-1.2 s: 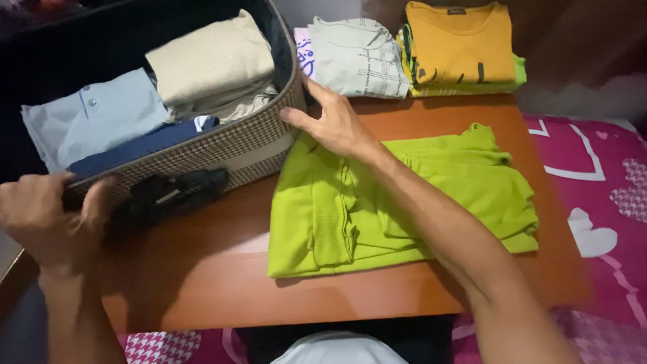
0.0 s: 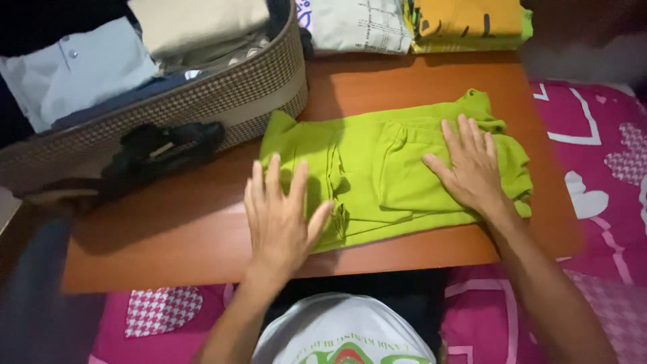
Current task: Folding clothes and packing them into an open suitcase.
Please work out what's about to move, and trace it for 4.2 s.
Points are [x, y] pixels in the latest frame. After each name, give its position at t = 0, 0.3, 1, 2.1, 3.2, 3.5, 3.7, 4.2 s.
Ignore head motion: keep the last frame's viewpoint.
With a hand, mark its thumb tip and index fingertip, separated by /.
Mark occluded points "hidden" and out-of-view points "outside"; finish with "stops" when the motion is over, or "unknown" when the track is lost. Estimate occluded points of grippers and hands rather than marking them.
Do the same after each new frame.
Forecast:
open houndstooth suitcase: [147, 81] [147, 81] [137, 80] [127, 63] [136, 58] stops
left hand: [314, 197]/[286, 159] [191, 187]/[165, 177] [144, 169]/[107, 177] [172, 143]/[123, 138] [337, 216]/[317, 173] [352, 219]/[346, 180] [338, 216]/[338, 178] [296, 202]/[289, 163]

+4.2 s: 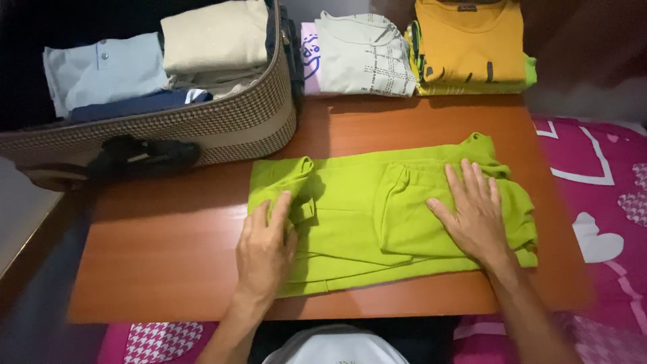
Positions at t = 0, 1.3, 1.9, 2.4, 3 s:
lime green garment: [384, 218] [356, 222] [349, 217] stops
left hand: [289, 232]/[285, 194] [215, 228]/[199, 209] [299, 230]/[268, 189] [288, 217]/[253, 182] [289, 240]/[265, 198]
right hand: [430, 204]/[450, 166] [429, 206]/[447, 169] [381, 222]/[393, 175] [415, 200]/[439, 167] [424, 212]/[441, 174]

